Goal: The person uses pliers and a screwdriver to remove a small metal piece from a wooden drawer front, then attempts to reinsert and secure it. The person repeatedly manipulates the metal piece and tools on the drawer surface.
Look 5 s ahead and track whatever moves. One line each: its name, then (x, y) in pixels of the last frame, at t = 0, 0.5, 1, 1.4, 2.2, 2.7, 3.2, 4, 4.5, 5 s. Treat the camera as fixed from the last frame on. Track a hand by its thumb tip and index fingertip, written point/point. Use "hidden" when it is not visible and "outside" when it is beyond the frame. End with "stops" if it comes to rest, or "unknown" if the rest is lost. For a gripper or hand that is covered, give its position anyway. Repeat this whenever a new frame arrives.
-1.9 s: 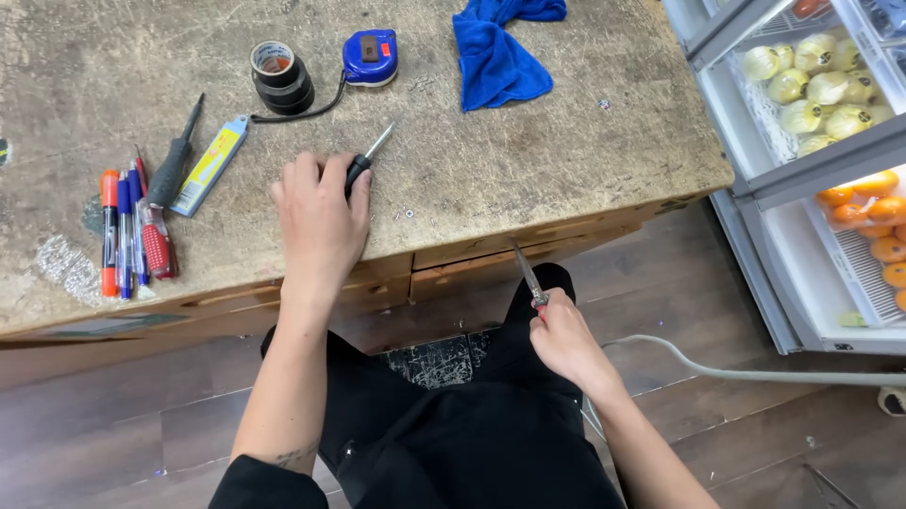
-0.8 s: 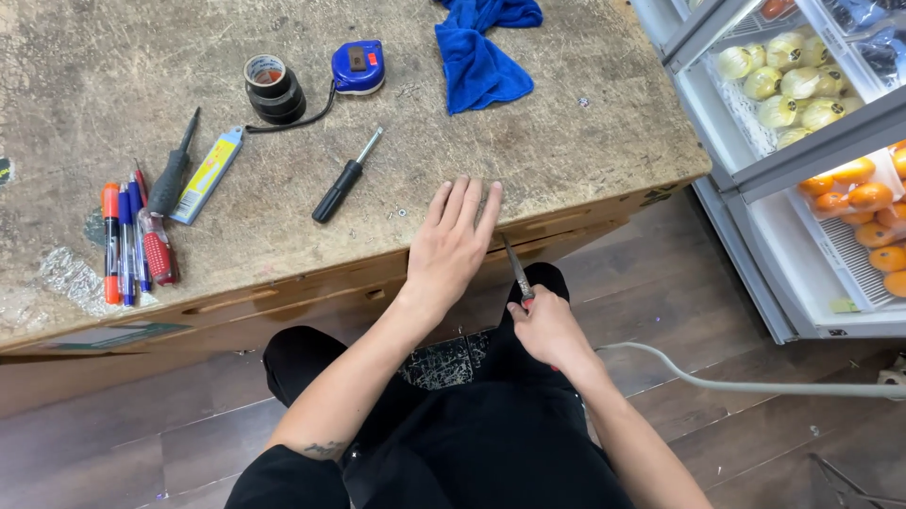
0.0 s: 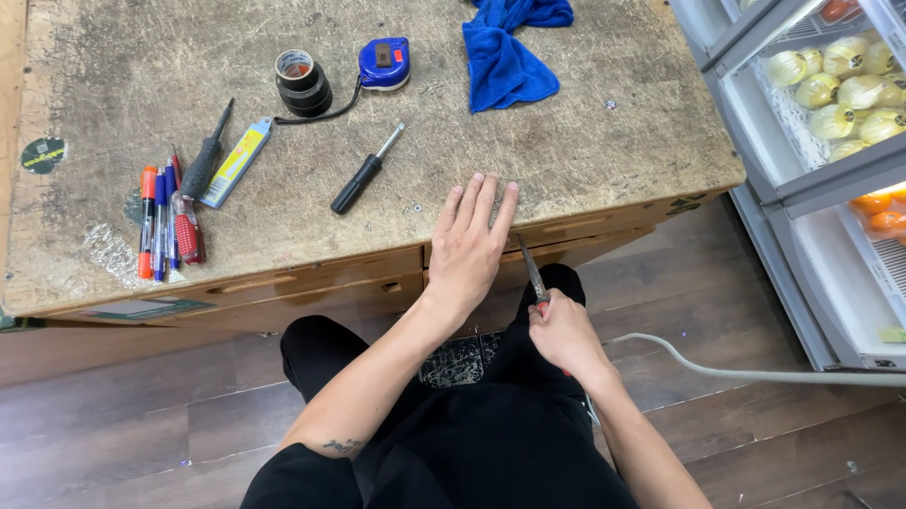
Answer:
red-handled needle-nose pliers: (542, 298) (543, 295) (545, 298) (547, 295) (534, 297) (540, 297) (552, 382) (551, 290) (554, 287) (543, 290)
left hand: (502, 239)/(510, 190) (503, 238)/(512, 190) (505, 240)/(513, 191) (505, 238)/(511, 189) (502, 227)/(510, 189) (505, 220)/(515, 187) (497, 217)/(518, 187) (506, 239)/(515, 187) (507, 228)/(513, 185) (497, 221)/(510, 185)
right hand: (531, 311)/(537, 311) (538, 309)/(543, 316) (543, 316)/(546, 312) (548, 318)/(551, 309) (525, 319)/(538, 315) (537, 310)/(540, 312) (547, 392)/(555, 397) (553, 309)/(550, 296) (559, 310)/(558, 302) (543, 314)/(546, 311)

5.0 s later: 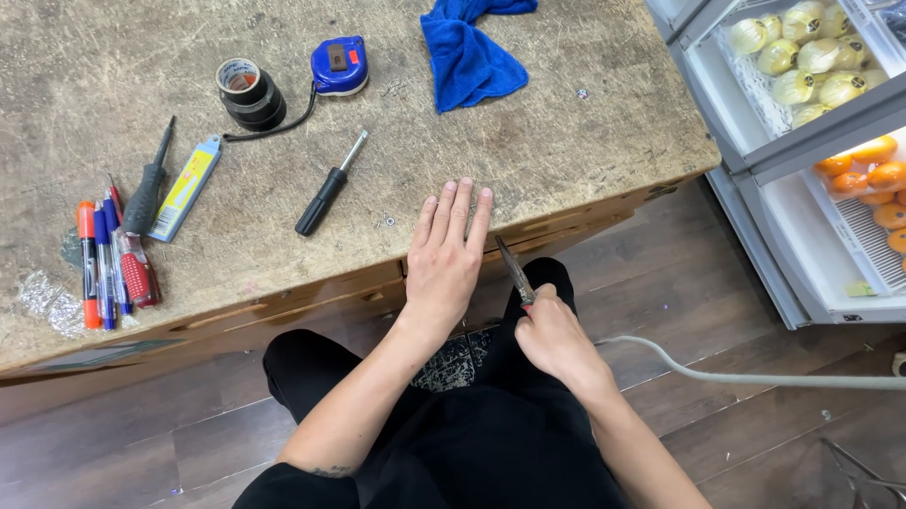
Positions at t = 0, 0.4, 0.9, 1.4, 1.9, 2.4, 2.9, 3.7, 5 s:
red-handled needle-nose pliers: (528, 297) (523, 301) (523, 299) (540, 268) (536, 260) (538, 265) (538, 266) (529, 297) (518, 304)
right hand: (530, 324)/(533, 318) (509, 312)/(525, 319) (514, 309)/(520, 313) (533, 273)/(539, 266) (531, 262)/(537, 251) (527, 267)/(534, 254) (528, 267)/(534, 257) (529, 321)/(529, 315) (517, 317)/(518, 320)

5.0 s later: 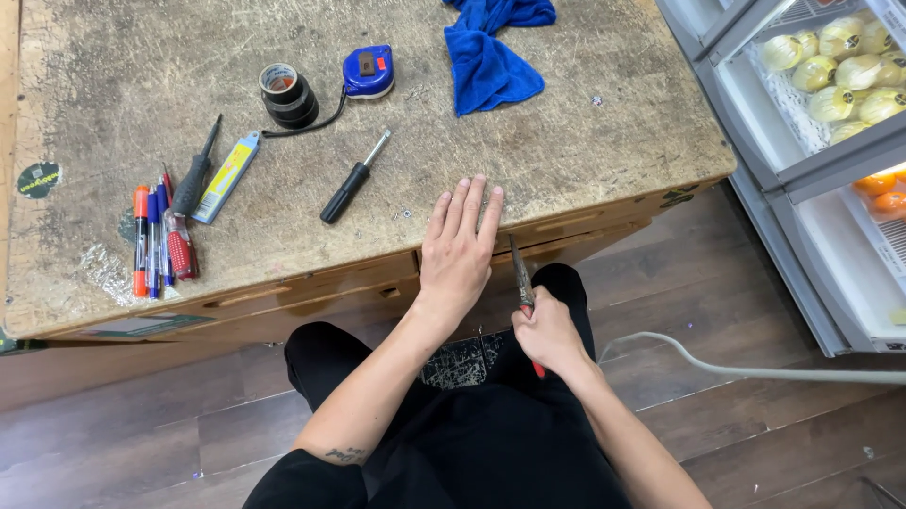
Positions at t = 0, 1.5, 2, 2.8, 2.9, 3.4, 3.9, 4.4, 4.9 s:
black-handled screwdriver: (357, 175) (450, 259) (475, 247) (481, 246) (477, 243) (451, 230) (423, 215) (409, 195) (411, 199)
red-handled needle-nose pliers: (527, 301) (562, 296) (562, 298) (552, 301) (559, 297) (556, 298) (557, 289) (553, 276) (552, 270)
left hand: (489, 240)/(496, 192) (456, 271)/(459, 255) (483, 258)/(484, 246) (482, 257)/(485, 249) (490, 250)/(495, 248) (489, 247)/(502, 246) (434, 226)/(421, 217) (414, 206)/(404, 196) (416, 208)/(406, 198)
right hand: (524, 314)/(527, 317) (552, 298)/(553, 298) (553, 305)/(552, 303) (543, 309)/(541, 304) (549, 303)/(545, 298) (544, 305)/(539, 297) (564, 302)/(558, 279) (558, 288)/(552, 264) (558, 276)/(557, 271)

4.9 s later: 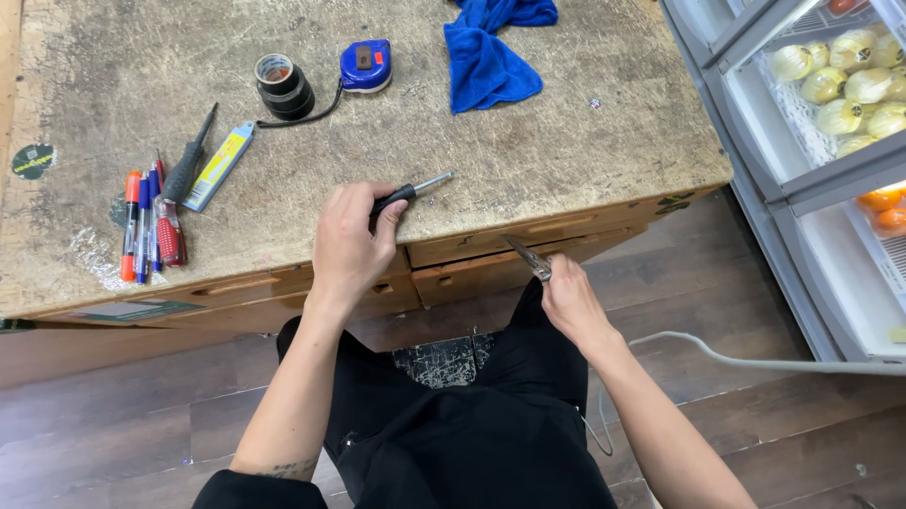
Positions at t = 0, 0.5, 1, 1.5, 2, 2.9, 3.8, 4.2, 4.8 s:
black-handled screwdriver: (401, 195) (400, 196) (444, 263) (480, 255) (479, 253) (480, 256) (482, 254) stops
left hand: (403, 203)/(394, 194) (404, 204)/(394, 195) (439, 277)/(433, 265) (476, 263)/(468, 255) (472, 261)/(467, 254) (478, 263)/(469, 260) stops
right hand: (549, 278)/(549, 273) (531, 269)/(554, 284) (532, 263)/(546, 275) (534, 275)/(552, 294) (526, 264)/(543, 279) (529, 273)/(546, 291) (531, 272)/(540, 281) (529, 271)/(541, 278) (533, 262)/(550, 270)

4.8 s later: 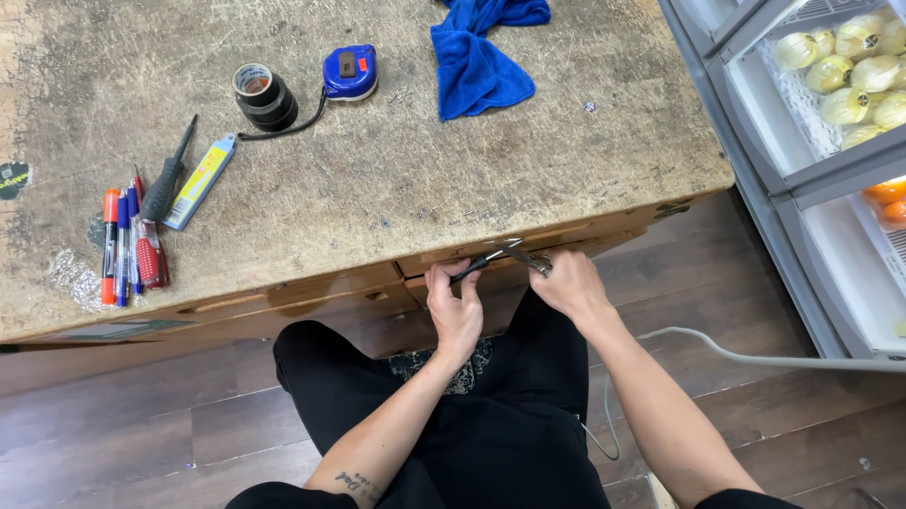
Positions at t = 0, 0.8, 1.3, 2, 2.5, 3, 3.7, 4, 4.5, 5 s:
black-handled screwdriver: (478, 263) (478, 262) (477, 264) (468, 270) (364, 187) (367, 180) stops
red-handled needle-nose pliers: (544, 267) (540, 263) (537, 265) (541, 290) (527, 308) (525, 312) (525, 367) (543, 341) (533, 313) (526, 310)
left hand: (475, 272)/(468, 270) (475, 270)/(468, 269) (475, 272)/(468, 272) (464, 276)/(457, 276) (370, 199)/(353, 197) (497, 276)/(496, 207) (486, 245)/(487, 191) (485, 258)/(487, 198) stops
right hand: (530, 272)/(547, 280) (520, 266)/(544, 270) (518, 260)/(534, 271) (514, 295)/(540, 316) (500, 314)/(526, 335) (497, 318)/(527, 335) (494, 379)/(531, 399) (517, 342)/(532, 369) (504, 317)/(521, 342) (497, 317)/(515, 336)

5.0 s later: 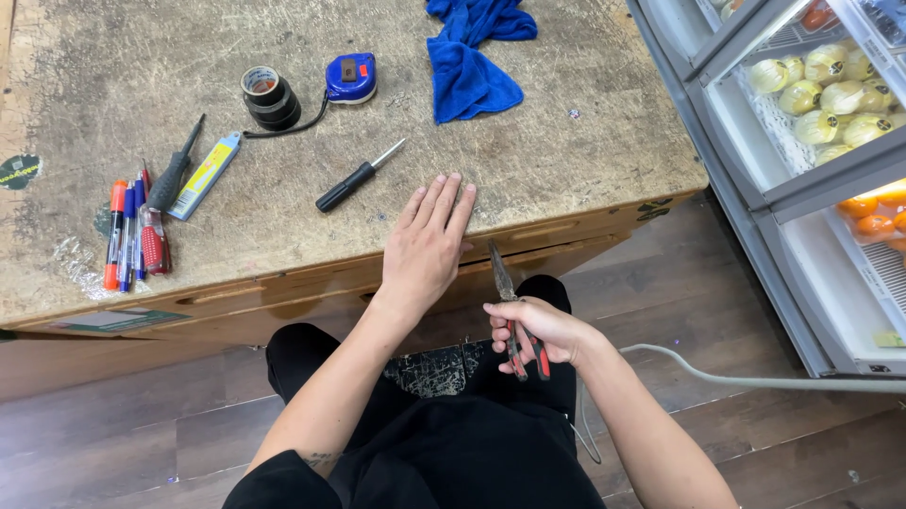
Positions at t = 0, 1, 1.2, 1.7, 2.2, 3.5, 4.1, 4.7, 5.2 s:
red-handled needle-nose pliers: (510, 300) (507, 303) (508, 300) (508, 297) (505, 300) (515, 296) (527, 294) (513, 303) (512, 303)
left hand: (470, 249)/(471, 189) (467, 249)/(470, 189) (467, 249)/(471, 188) (468, 249)/(470, 187) (468, 250)/(469, 190) (466, 237)/(462, 224) (474, 239)/(462, 206) stops
right hand: (483, 307)/(500, 324) (481, 309)/(509, 321) (483, 305)/(514, 321) (488, 303)/(517, 319) (482, 309)/(511, 323) (494, 296)/(507, 321) (510, 295)/(523, 322) (487, 309)/(508, 327) (488, 312)/(502, 330)

